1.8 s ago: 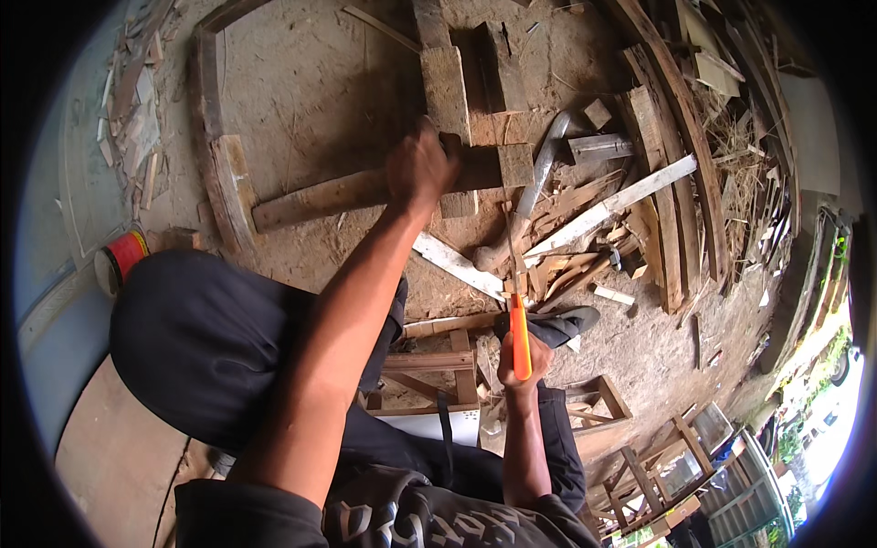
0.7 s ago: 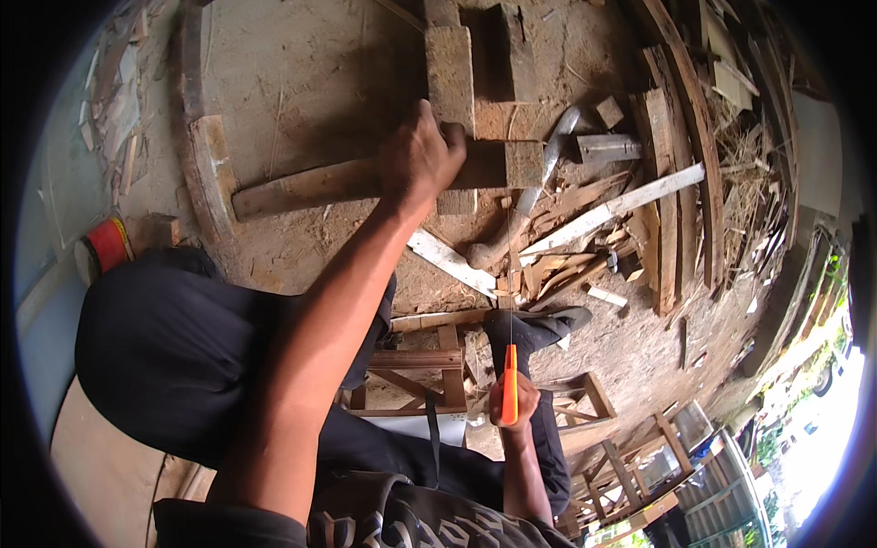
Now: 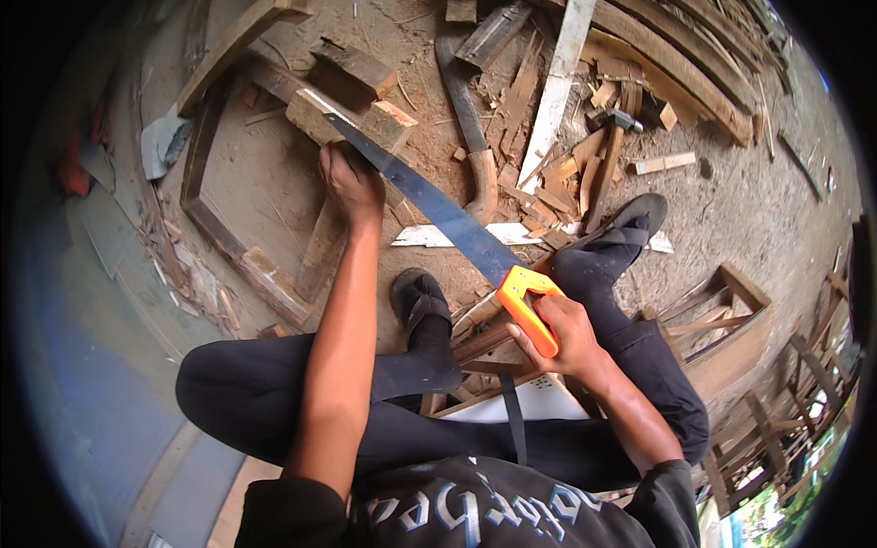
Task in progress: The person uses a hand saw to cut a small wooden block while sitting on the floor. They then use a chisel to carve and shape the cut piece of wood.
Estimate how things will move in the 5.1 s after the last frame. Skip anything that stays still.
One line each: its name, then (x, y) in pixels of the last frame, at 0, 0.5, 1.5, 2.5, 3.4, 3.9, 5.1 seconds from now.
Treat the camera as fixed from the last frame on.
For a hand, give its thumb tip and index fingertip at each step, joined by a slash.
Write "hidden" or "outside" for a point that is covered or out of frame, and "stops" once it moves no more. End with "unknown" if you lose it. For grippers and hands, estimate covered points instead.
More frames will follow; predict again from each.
hand saw with orange handle: (459, 230) (453, 232) (480, 243) (431, 205) (437, 182) (436, 156) (418, 184)
long wooden beam: (343, 199) (353, 188) (360, 194) (356, 200) (350, 211) (346, 219) (326, 232)
left hand: (360, 148)/(351, 140) (402, 172)/(336, 144) (388, 157)/(367, 144) (389, 161)/(361, 151) (387, 151)/(386, 149) (381, 148)/(351, 145) (372, 179)/(336, 168)
right hand: (512, 331)/(532, 323) (527, 327)/(547, 319) (563, 337)/(577, 337) (504, 305)/(525, 301) (510, 295)/(522, 280) (514, 244)/(522, 246) (483, 265)/(498, 263)

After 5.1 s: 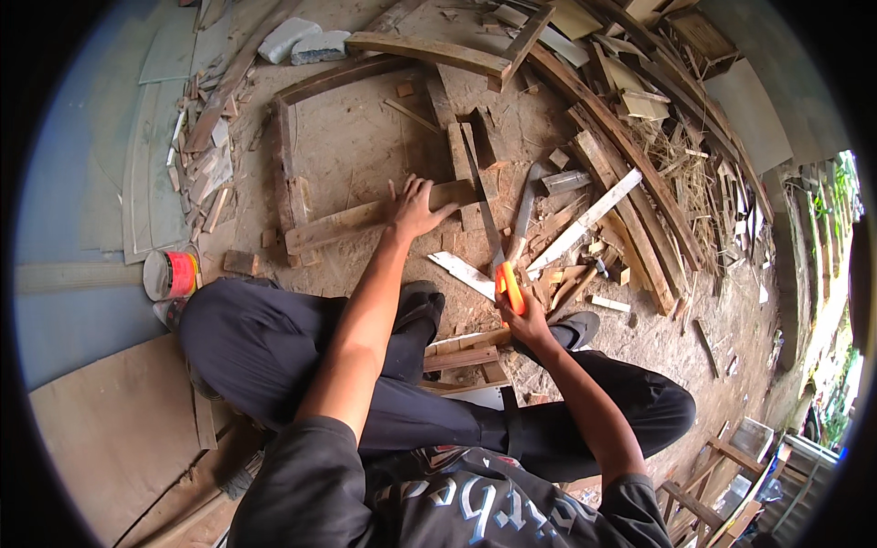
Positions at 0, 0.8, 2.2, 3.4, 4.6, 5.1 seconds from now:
hand saw with orange handle: (489, 226) (498, 259) (512, 222) (487, 225) (502, 285) (494, 203)
left hand: (451, 205)/(426, 181) (449, 185)/(437, 197) (447, 179)/(436, 193) (443, 188)/(437, 201) (448, 182)/(435, 196) (447, 182)/(436, 198)
right hand: (497, 296)/(500, 303) (520, 333)/(516, 325) (518, 299)/(519, 304) (494, 291)/(496, 299) (505, 355)/(508, 361) (501, 276)/(507, 282)

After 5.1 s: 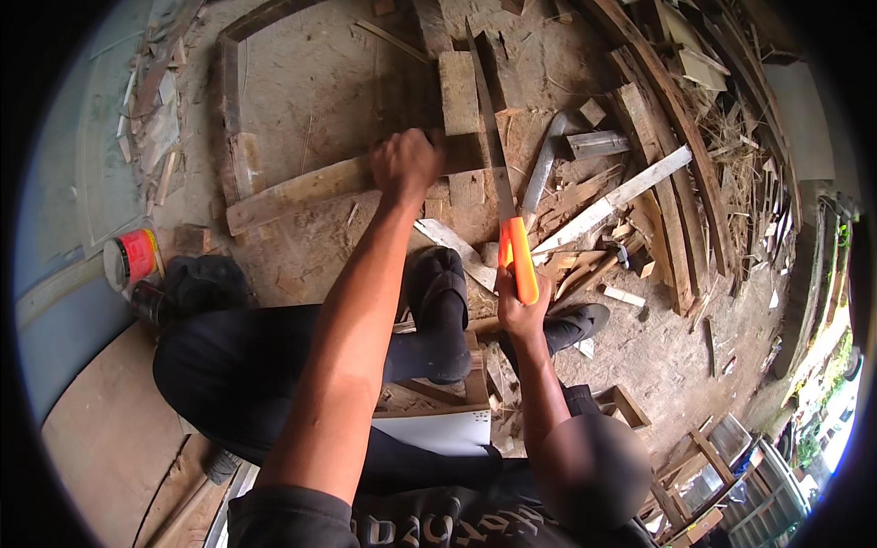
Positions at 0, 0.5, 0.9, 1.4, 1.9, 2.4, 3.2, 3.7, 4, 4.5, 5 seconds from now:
hand saw with orange handle: (499, 167) (498, 178) (479, 137) (491, 188) (489, 161) (480, 115) (484, 125) (478, 124) (488, 152) (463, 92) (454, 132)
long wooden beam: (359, 175) (354, 153) (357, 149) (361, 153) (363, 152) (364, 150) (363, 148) (362, 147) (364, 148) (360, 149) (349, 149)
left hand: (435, 131)/(420, 150) (429, 103)/(416, 123) (431, 109)/(418, 120) (427, 114)/(418, 126) (436, 109)/(423, 125) (438, 107)/(426, 123) (438, 106)/(426, 121) (440, 116)/(422, 127) (434, 103)/(416, 118) (429, 107)/(416, 118) (411, 120)/(386, 125)
right hand: (497, 271)/(504, 280) (498, 264)/(506, 276) (488, 227)/(497, 242) (503, 290)/(505, 296) (509, 253)/(500, 245) (491, 209)/(496, 222) (504, 218)/(505, 236) (491, 216)/(495, 229) (501, 248)/(500, 250) (473, 172)/(475, 188) (463, 231)/(471, 211)

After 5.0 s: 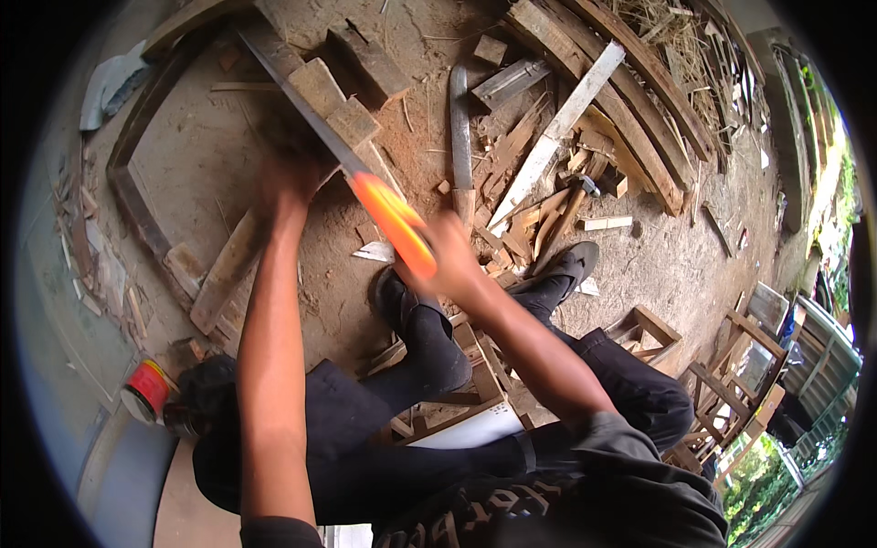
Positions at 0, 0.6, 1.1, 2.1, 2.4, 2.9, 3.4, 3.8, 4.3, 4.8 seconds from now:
hand saw with orange handle: (345, 158) (407, 234) (342, 150) (350, 155) (322, 134) (364, 147) (424, 200) (422, 177) (448, 216) (447, 196)
left hand: (310, 153)/(291, 168) (288, 138)/(278, 161) (297, 140)/(286, 158) (302, 144)/(292, 160) (292, 140)/(284, 152) (305, 132)/(301, 152) (304, 128)/(305, 150) (313, 128)/(312, 147) (308, 117)/(308, 139) (311, 120)/(311, 143)
right hand: (400, 253)/(399, 229) (476, 342)/(471, 327) (395, 249)/(397, 222) (408, 262)/(409, 233) (379, 241)/(380, 216) (409, 230)/(426, 245) (477, 297)/(478, 289) (473, 277)/(472, 254) (503, 317)/(493, 291) (494, 279)/(495, 275)

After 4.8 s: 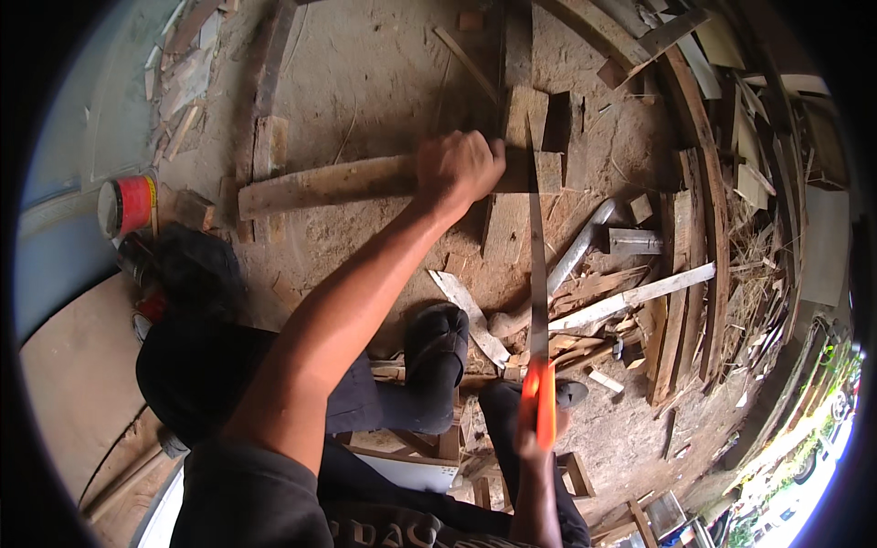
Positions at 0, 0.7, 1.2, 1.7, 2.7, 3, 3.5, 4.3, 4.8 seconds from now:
hand saw with orange handle: (539, 288) (526, 270) (531, 301) (546, 263) (525, 168) (532, 226) (522, 149) (508, 154) (516, 139)
long wooden beam: (400, 175) (396, 177) (398, 171) (398, 167) (397, 164) (397, 168) (403, 165) (390, 160) (397, 152)
left hand: (494, 143)/(472, 157) (485, 146)/(466, 155) (492, 145)/(472, 163) (489, 131)/(465, 145) (482, 125)/(457, 137) (481, 131)/(451, 146) (488, 124)/(460, 137) (456, 139)/(432, 137) (470, 149)/(453, 139)
right hand: (529, 374)/(527, 370) (508, 383)/(513, 373) (511, 411)/(509, 397) (529, 365)/(533, 356) (511, 262)/(514, 265) (529, 318)/(518, 322) (512, 256)/(514, 264) (491, 261)/(498, 253) (481, 237)/(491, 228)

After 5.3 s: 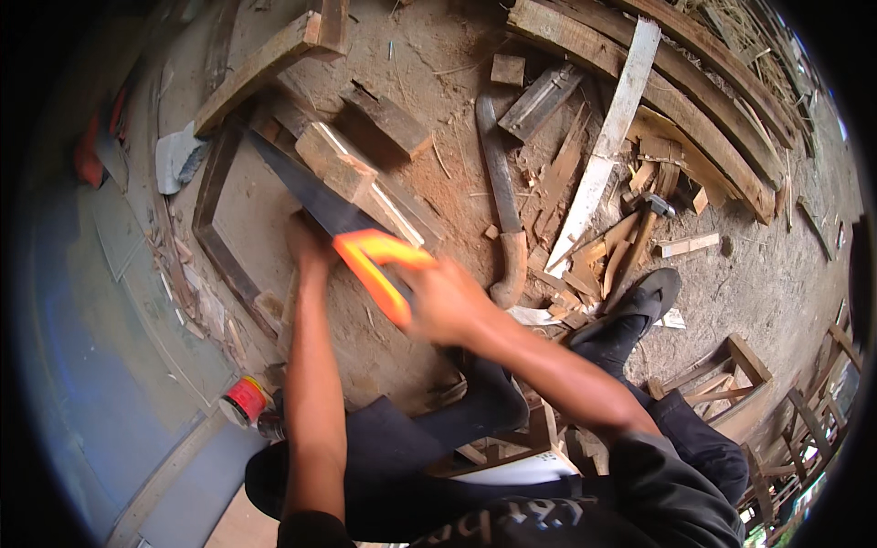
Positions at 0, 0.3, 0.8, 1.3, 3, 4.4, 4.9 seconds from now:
hand saw with orange handle: (329, 212) (319, 198) (304, 203) (311, 195) outside outside outside
long wooden beam: (308, 253) (299, 260) (295, 258) (302, 248) (192, 457) (211, 457) (210, 463)
left hand: (332, 204)/(329, 214) (342, 202)/(330, 208) (326, 222)/(318, 211) (340, 203)/(329, 202) (123, 453)/(107, 415) (165, 446)/(156, 434) (170, 458)/(154, 437)
right hand: (401, 304)/(412, 291) (386, 282)/(393, 266) (377, 299)/(386, 276) (370, 270)/(375, 251) outside outside outside

